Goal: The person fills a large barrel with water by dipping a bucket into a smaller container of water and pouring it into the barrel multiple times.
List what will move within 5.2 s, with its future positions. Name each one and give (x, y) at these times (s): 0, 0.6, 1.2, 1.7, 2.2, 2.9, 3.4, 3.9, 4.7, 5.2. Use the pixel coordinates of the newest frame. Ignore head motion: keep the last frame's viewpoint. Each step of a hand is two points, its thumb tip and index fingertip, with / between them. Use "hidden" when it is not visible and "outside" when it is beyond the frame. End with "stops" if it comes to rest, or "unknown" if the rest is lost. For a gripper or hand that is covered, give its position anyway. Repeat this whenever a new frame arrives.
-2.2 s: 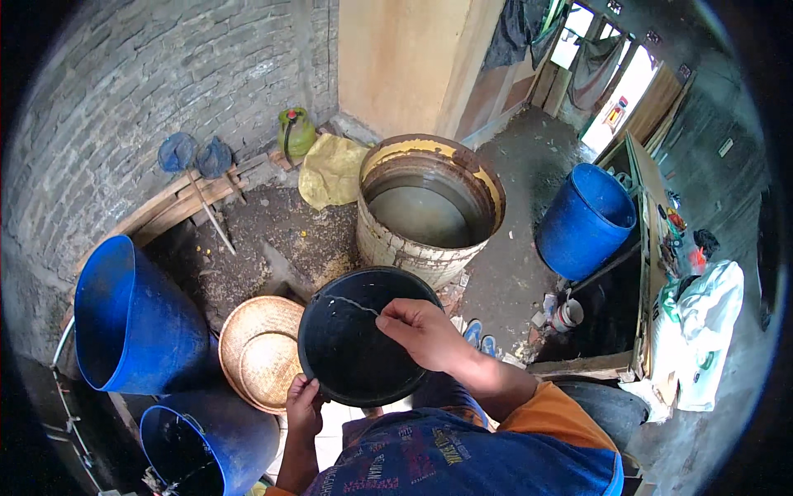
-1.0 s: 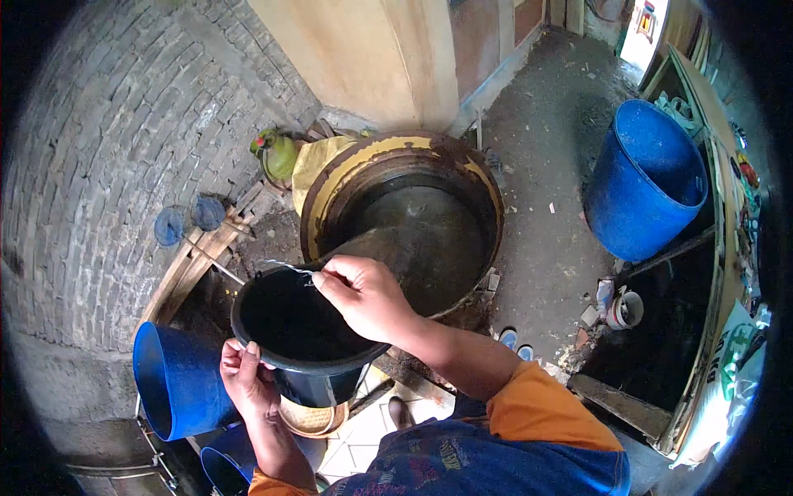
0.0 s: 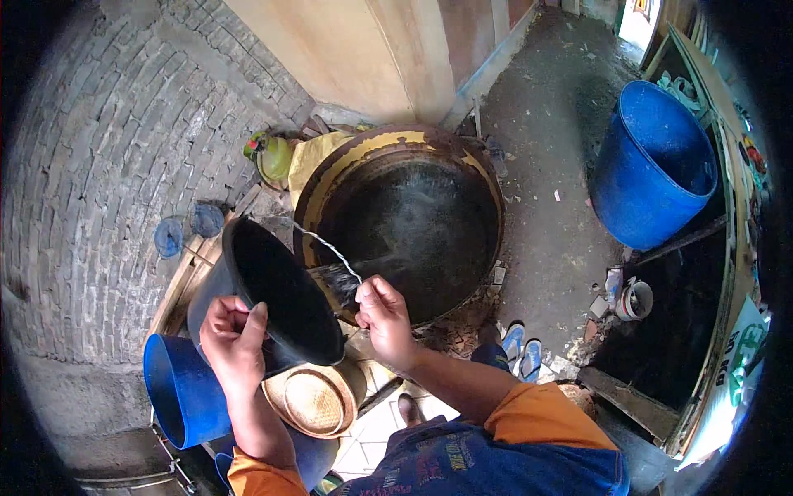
black plastic bucket: (266, 298) (257, 313) (256, 456) (264, 475) (281, 464) outside (229, 493) (261, 472) (271, 469) (245, 481)
left hand: (260, 306)/(245, 310) (222, 346)/(216, 351) (226, 483)/(227, 480) (249, 495)/(248, 491) (273, 494)/(279, 488) outside outside stops
right hand: (365, 287)/(360, 302) (380, 321)/(365, 330) (301, 450)/(302, 415) (276, 468)/(277, 453) (301, 460)/(299, 451) (232, 493)/(227, 488) (223, 485)/(219, 483) (254, 464)/(247, 460) (270, 466)/(265, 460) (241, 475)/(237, 467)

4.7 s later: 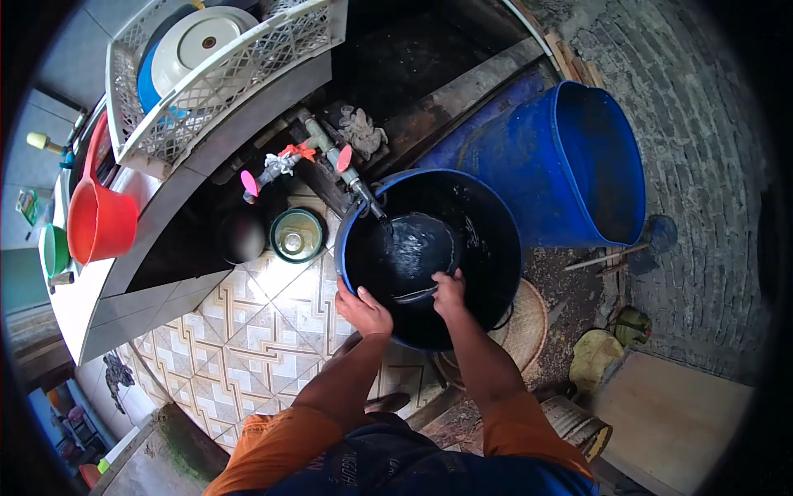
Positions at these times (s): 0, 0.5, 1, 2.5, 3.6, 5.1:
black plastic bucket: (419, 258) (457, 270) (557, 388) outside outside (576, 431)
left hand: (363, 288)/(339, 277) (356, 283)/(336, 272) (337, 256)/(321, 251) (451, 361)/(432, 354) (437, 376)/(422, 370) (357, 295)/(325, 285)
right hand: (436, 273)/(444, 263) (496, 312)/(502, 291) (559, 431)/(570, 415) outside outside (565, 444)/(573, 441)

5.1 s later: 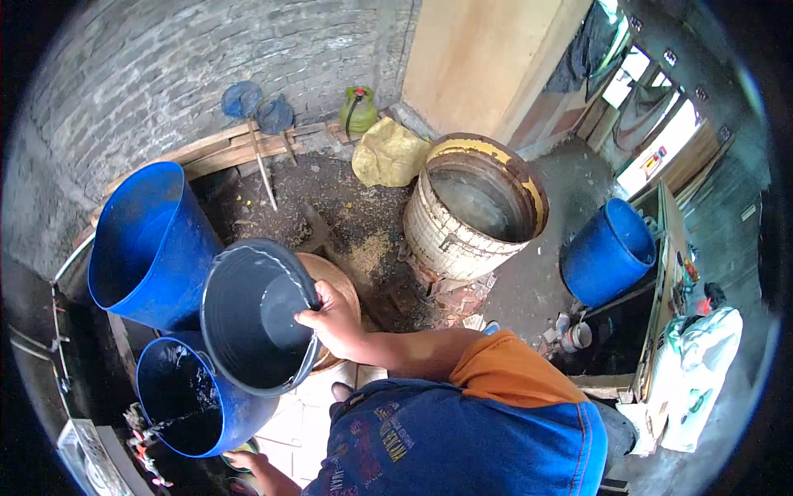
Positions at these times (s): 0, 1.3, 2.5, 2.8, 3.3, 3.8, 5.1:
black plastic bucket: (260, 316) (159, 393) (190, 404) (168, 394) (181, 327) (433, 202) (562, 123)
left hand: (220, 449)/(228, 461) (216, 446)/(219, 459) (216, 445)/(219, 458) (217, 445)/(219, 458) (218, 443)/(219, 452) (260, 452)/(264, 456) (290, 398)/(290, 401)
right hand: (292, 318)/(295, 302) (165, 363)/(159, 358) (194, 376)/(188, 367) (175, 361)/(165, 349) (211, 292)/(203, 270) (482, 211)/(491, 199) (557, 159)/(562, 157)

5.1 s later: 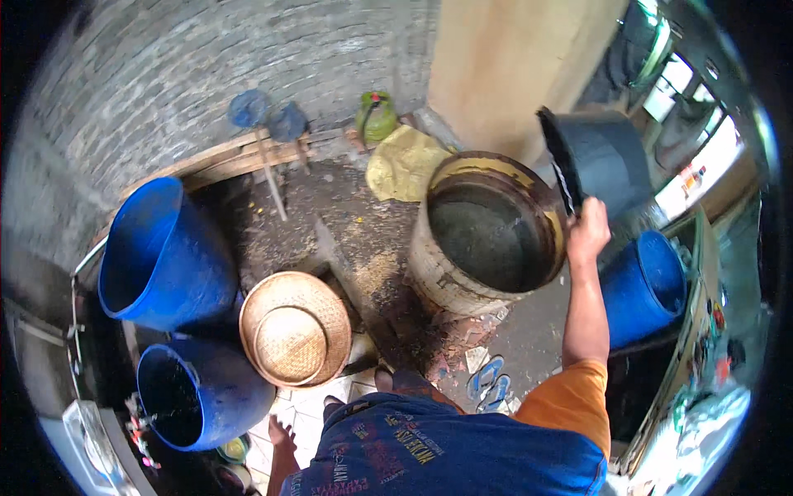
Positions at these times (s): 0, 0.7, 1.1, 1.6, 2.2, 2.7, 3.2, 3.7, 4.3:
black plastic bucket: (595, 162) (287, 303) (132, 358) (95, 363) (115, 366) stops
left hand: (270, 412)/(274, 413) (275, 372)/(282, 357) (170, 393)/(167, 385) (122, 365)/(122, 375) (140, 373)/(141, 379) (128, 384)/(135, 389) (211, 383)/(198, 374) (326, 432)/(320, 423) (360, 420)/(352, 416)
right hand: (582, 212)/(587, 211) (347, 314)/(345, 283) (210, 356)/(212, 338) (367, 361)/(373, 349) (391, 380)/(399, 376) (436, 412)/(439, 408) (393, 452)/(401, 456) (410, 475)/(412, 477) (438, 465)/(437, 469)

